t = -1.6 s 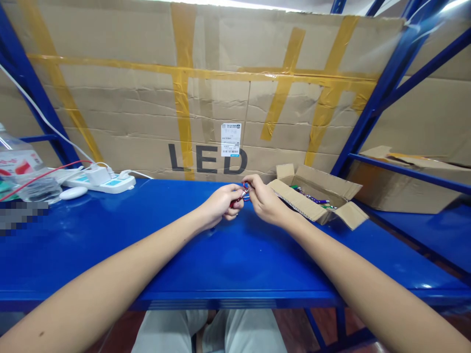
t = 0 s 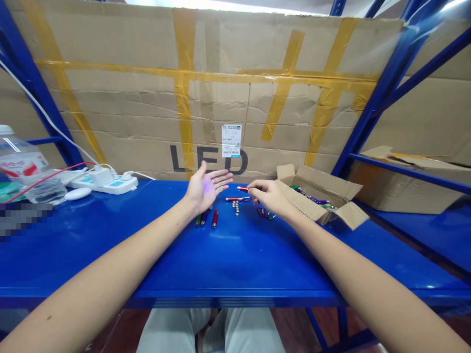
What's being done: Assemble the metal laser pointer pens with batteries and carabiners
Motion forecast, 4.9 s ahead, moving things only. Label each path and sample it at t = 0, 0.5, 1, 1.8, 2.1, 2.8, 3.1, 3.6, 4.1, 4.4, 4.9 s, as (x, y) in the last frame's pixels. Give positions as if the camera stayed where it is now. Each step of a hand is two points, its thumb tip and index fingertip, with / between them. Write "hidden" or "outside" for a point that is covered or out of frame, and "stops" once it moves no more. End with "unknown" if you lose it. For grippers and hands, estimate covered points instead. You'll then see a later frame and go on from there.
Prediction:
red laser pointer pen: (245, 189) (236, 195) (239, 194) (236, 195) (235, 195) (241, 191) stops
left hand: (206, 160)/(229, 169) (209, 161)/(233, 171) (213, 163)/(237, 174) (213, 162)/(237, 174) (213, 162)/(237, 175) (213, 162)/(238, 175) (212, 162)/(237, 174) (213, 162)/(238, 174) (237, 185)/(239, 182) (234, 194)/(238, 193) (230, 191)/(231, 191)

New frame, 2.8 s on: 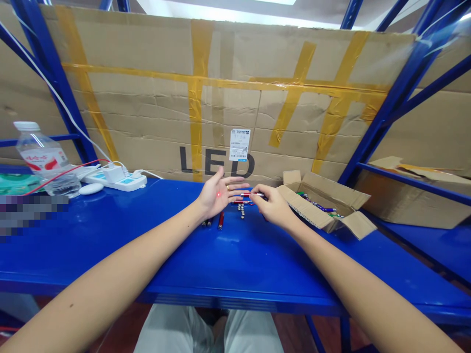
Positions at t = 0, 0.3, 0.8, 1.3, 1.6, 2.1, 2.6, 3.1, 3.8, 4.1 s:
small metal carabiner: hidden hidden hidden hidden (264, 210) hidden hidden hidden (256, 201) (256, 201)
left hand: (222, 165)/(245, 179) (221, 165)/(245, 177) (222, 165)/(245, 178) (245, 188)/(246, 185) (241, 197)/(244, 196) (236, 194)/(237, 194) (233, 197)/(235, 198) (236, 200)/(235, 201) (216, 204)/(216, 207) (216, 207)/(217, 209)
right hand: (249, 194)/(251, 199) (248, 194)/(250, 200) (249, 193)/(251, 202) (248, 190)/(256, 200) (249, 197)/(251, 196) (254, 193)/(253, 194) (252, 196)/(250, 199) (250, 196)/(249, 198) (225, 221)/(220, 219) (223, 228)/(226, 228)

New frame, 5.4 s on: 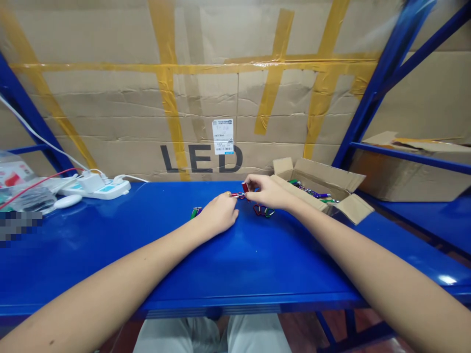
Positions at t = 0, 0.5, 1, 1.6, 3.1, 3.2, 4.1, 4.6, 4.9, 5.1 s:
red laser pointer pen: (245, 187) (243, 195) (242, 204) (242, 207) (244, 202) (243, 202) (243, 206) (242, 203) stops
left hand: (235, 209)/(234, 210) (232, 215)/(233, 214) (224, 217)/(228, 222) (239, 198)/(244, 202) (229, 213)/(232, 218) (231, 206)/(233, 209) (242, 203)/(247, 207) (220, 196)/(224, 199) (213, 209)/(211, 212) (224, 199)/(224, 204)
right hand: (249, 195)/(248, 192) (247, 203)/(244, 198) (244, 210)/(245, 206) (244, 212)/(238, 207) (248, 208)/(246, 204) (248, 208)/(245, 205) (245, 212)/(241, 207) (241, 210)/(242, 205) (240, 211)/(239, 207) (240, 208)/(238, 207)

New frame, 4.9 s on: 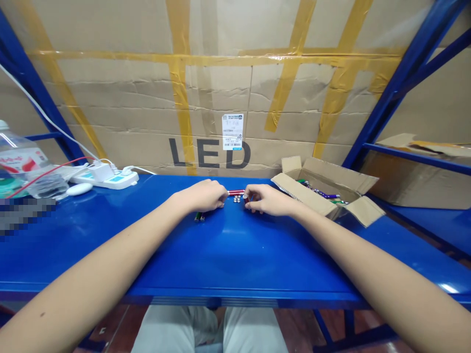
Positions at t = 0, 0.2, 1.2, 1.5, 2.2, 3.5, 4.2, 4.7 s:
red laser pointer pen: (246, 199) (246, 198) (247, 190) (252, 193) (245, 193) (217, 180) (222, 186) (236, 190)
small red carabiner: hidden hidden hidden hidden hidden hidden (248, 204) (246, 188)
small silver pen end cap: (222, 204) (225, 202) (242, 190) (245, 192) hidden (222, 172) hidden hidden
left hand: (220, 203)/(218, 207) (232, 194)/(231, 199) (242, 190)/(241, 195) (242, 191)/(241, 197) (242, 192)/(242, 197) (211, 148)/(227, 165) (236, 174)/(236, 175) (242, 190)/(243, 194)
right hand: (247, 206)/(247, 202) (247, 203)/(246, 202) (249, 191)/(249, 195) (246, 195)/(249, 194) (242, 195)/(248, 196) (259, 206)/(263, 207) (253, 211)/(247, 210) (249, 188)/(246, 194)

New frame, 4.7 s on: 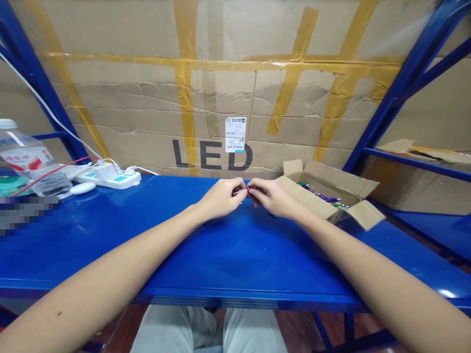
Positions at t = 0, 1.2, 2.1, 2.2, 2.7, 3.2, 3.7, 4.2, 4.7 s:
red laser pointer pen: (239, 191) (244, 187) (241, 192) (236, 191) (245, 186) (251, 182) (248, 190) stops
left hand: (244, 192)/(246, 196) (243, 183)/(246, 190) (243, 196)/(249, 196) (241, 193)/(246, 189) (247, 182)/(241, 194) (213, 157)/(234, 167) (216, 157)/(237, 166) (217, 157)/(241, 168) (219, 157)/(242, 169)
right hand: (251, 190)/(249, 196) (256, 185)/(250, 190) (260, 191)/(249, 193) (260, 187)/(253, 189) (248, 192)/(243, 190) (256, 185)/(251, 186) (250, 191)/(243, 192) (249, 191)/(242, 192) (248, 192)/(237, 189)

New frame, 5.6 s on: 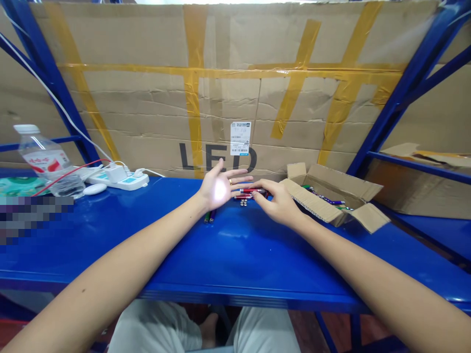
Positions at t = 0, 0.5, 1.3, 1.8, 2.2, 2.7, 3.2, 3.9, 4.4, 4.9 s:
left hand: (225, 159)/(249, 171) (224, 160)/(249, 174) (226, 160)/(251, 174) (246, 174)/(250, 177) (248, 187)/(250, 188) (244, 184)/(243, 186) (237, 188)/(237, 190) (238, 189)/(237, 193) (214, 198)/(214, 201) (217, 204)/(217, 206)
right hand: (253, 193)/(247, 192) (257, 189)/(257, 193) (255, 191)/(254, 191) (256, 185)/(255, 192) (255, 192)/(252, 189) (260, 186)/(258, 188) (255, 190)/(250, 191) (256, 192)/(252, 194) (237, 213)/(223, 211) (231, 221)/(213, 220)

